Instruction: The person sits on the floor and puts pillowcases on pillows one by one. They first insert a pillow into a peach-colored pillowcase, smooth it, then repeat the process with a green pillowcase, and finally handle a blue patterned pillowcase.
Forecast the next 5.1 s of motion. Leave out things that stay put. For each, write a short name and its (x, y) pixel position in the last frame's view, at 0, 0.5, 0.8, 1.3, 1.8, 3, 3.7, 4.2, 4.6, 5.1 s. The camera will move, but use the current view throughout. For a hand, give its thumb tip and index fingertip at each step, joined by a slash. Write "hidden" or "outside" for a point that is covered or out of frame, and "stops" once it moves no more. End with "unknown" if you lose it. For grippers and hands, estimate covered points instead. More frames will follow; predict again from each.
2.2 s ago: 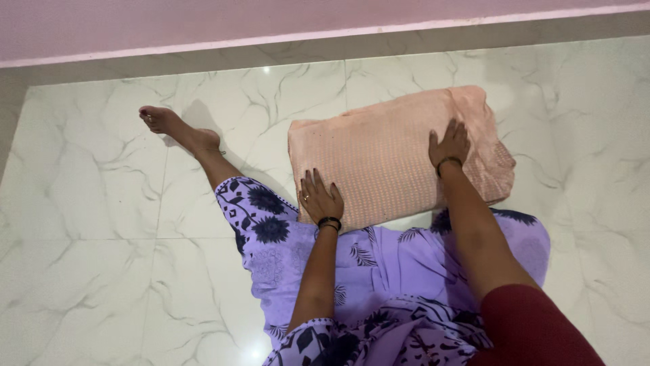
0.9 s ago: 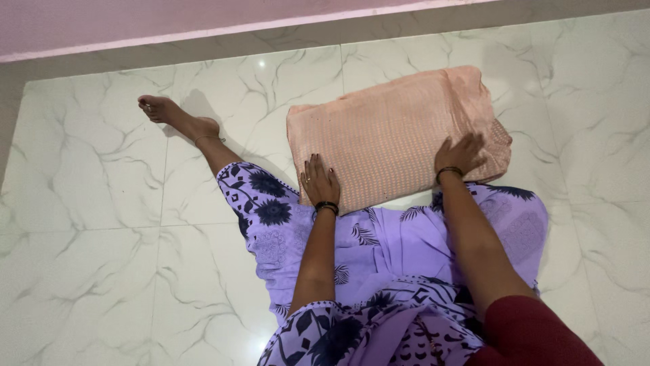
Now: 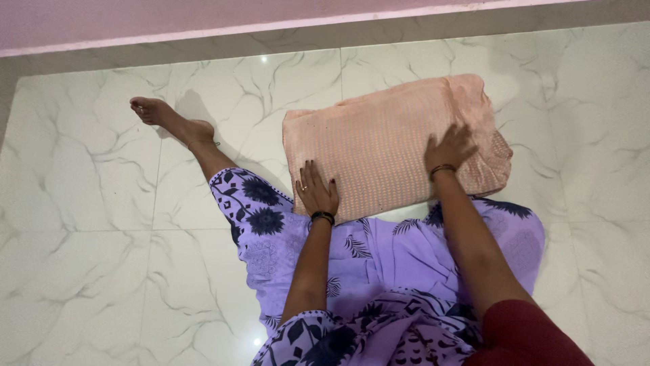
pillow in peach pillowcase: (394, 148) (394, 148) (394, 148) (394, 148) (390, 144) (405, 102) (388, 158) (397, 150) stops
left hand: (331, 180)/(311, 161) (331, 176)/(312, 158) (330, 176)/(312, 159) (327, 175)/(311, 158) (307, 171)/(286, 166) (287, 155)/(283, 140) (304, 187)/(281, 174) (304, 180)/(283, 172) (331, 184)/(308, 160) (358, 191)/(334, 169)
right hand: (427, 138)/(450, 123) (330, 153)/(327, 130) (403, 111)/(416, 91) (437, 135)/(458, 120) (478, 137)/(492, 132) (487, 117)/(489, 104) (445, 135)/(458, 123) (336, 188)/(334, 164) (437, 146)/(468, 139) (313, 158)/(310, 136)

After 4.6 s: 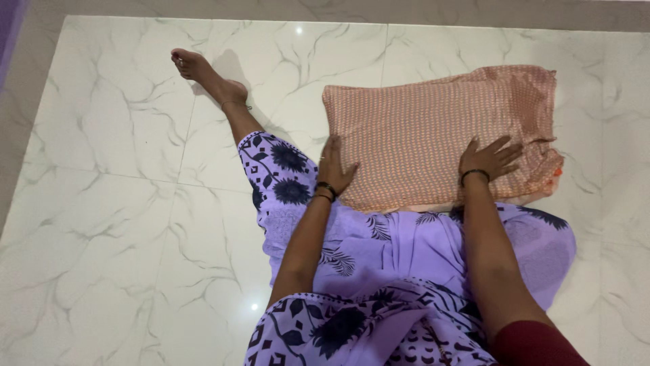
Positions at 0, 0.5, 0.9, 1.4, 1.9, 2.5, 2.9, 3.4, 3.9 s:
left hand: (356, 163)/(337, 136) (382, 175)/(360, 149) (378, 174)/(356, 145) (374, 175)/(353, 146) (370, 174)/(349, 146) (386, 195)/(380, 159) (354, 157)/(332, 140) (350, 119)/(324, 106) (414, 95)/(401, 81)
right hand: (471, 141)/(505, 138) (341, 135)/(341, 112) (425, 110)/(444, 89) (425, 137)/(448, 114) (457, 140)/(486, 128) (388, 177)/(391, 149) (464, 127)/(491, 107) (458, 139)/(493, 112) (446, 144)/(483, 113)

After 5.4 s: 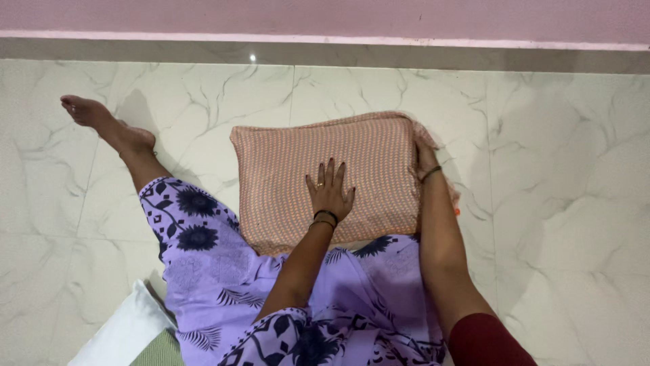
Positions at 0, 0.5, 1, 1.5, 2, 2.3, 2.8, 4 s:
pillow in peach pillowcase: (333, 184) (333, 184) (333, 184) (333, 184) (333, 184) (333, 184) (324, 187) (354, 204)
left hand: (352, 190)/(342, 164) (351, 191)/(340, 167) (346, 199)/(335, 172) (286, 196)/(260, 176) (280, 173)/(259, 152) (311, 144)/(293, 129) (328, 137)/(303, 146) (277, 214)/(261, 195)
right hand: (415, 131)/(402, 129) (413, 159)/(425, 177) (410, 166)/(416, 185) (409, 175)/(402, 190) (403, 144)/(410, 131) (393, 144)/(403, 128) (400, 152)/(398, 165) (409, 176)/(417, 175)

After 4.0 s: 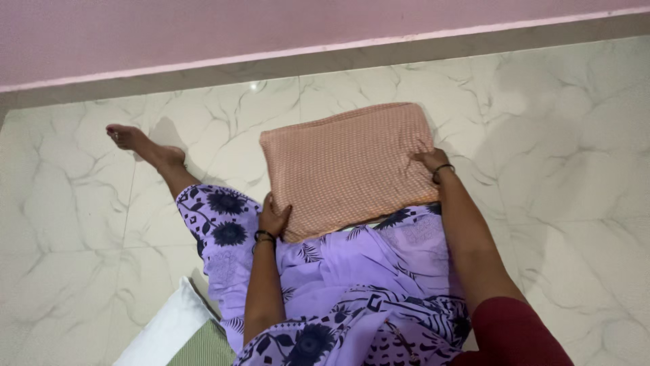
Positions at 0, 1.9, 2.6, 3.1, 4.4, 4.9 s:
pillow in peach pillowcase: (350, 171) (540, 295) stops
white pillow: hidden outside outside outside (307, 167) (304, 157)
green checked pillowcase: hidden outside outside outside (321, 147) (323, 143)
left hand: (291, 205)/(274, 191) outside outside (80, 350)/(86, 365) (295, 203)/(262, 186) (273, 200)/(269, 191)
right hand: (408, 155)/(416, 154) (323, 228)/(315, 219) (184, 358)/(201, 333) (190, 318)/(189, 300) (366, 167)/(379, 157) (383, 163)/(383, 161)

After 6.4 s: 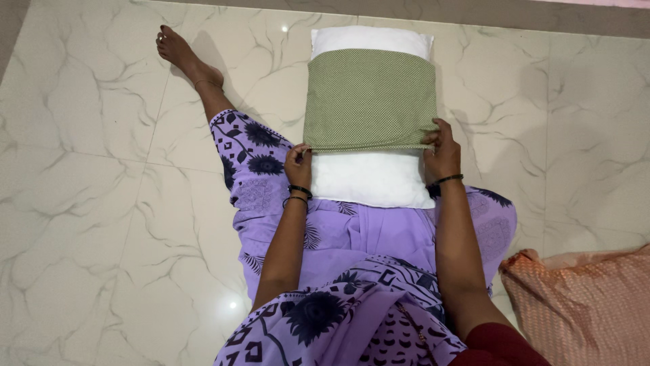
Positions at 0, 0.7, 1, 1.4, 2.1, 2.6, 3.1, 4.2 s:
green checked pillowcase: (371, 102) (368, 105) (366, 108) (369, 85) (371, 92) (375, 114) stops
left hand: (308, 151)/(308, 147) (307, 151)/(305, 147) (305, 145)/(303, 141) (332, 104)/(314, 71) (325, 161)/(339, 151) (336, 169)/(332, 151) (332, 157)/(321, 142) (310, 152)/(307, 145)
right hand: (429, 149)/(434, 120) (435, 129)/(437, 109) (434, 150)/(423, 147) (426, 126)/(453, 94) (410, 159)/(405, 151) (411, 168)/(415, 158) (419, 159)/(422, 149) (446, 138)/(449, 131)

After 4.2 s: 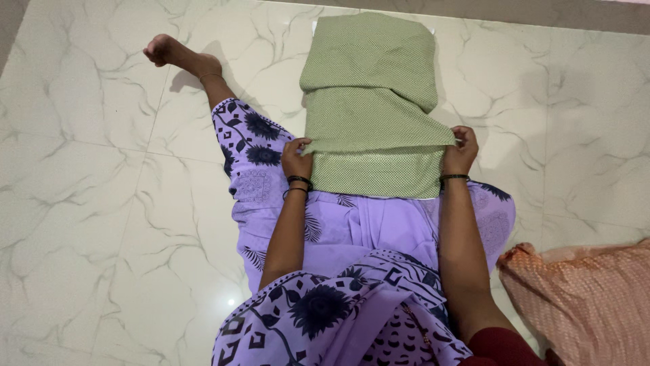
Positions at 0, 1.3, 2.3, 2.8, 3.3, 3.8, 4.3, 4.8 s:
green checked pillowcase: (374, 109) (367, 113) (371, 121) (371, 128) (353, 135) (350, 138) (364, 142) (373, 149)
left hand: (308, 149)/(305, 142) (297, 145)/(289, 138) (318, 156)/(315, 150) (317, 159)/(311, 149) (283, 148)/(277, 147) (281, 148)/(278, 150) (310, 153)/(304, 150) (326, 162)/(323, 154)
right hand: (445, 136)/(449, 130) (433, 143)/(435, 144) (441, 138)/(444, 136) (445, 140)/(445, 141) (400, 162)/(404, 151) (397, 168)/(395, 154) (430, 142)/(431, 142) (444, 136)/(445, 140)

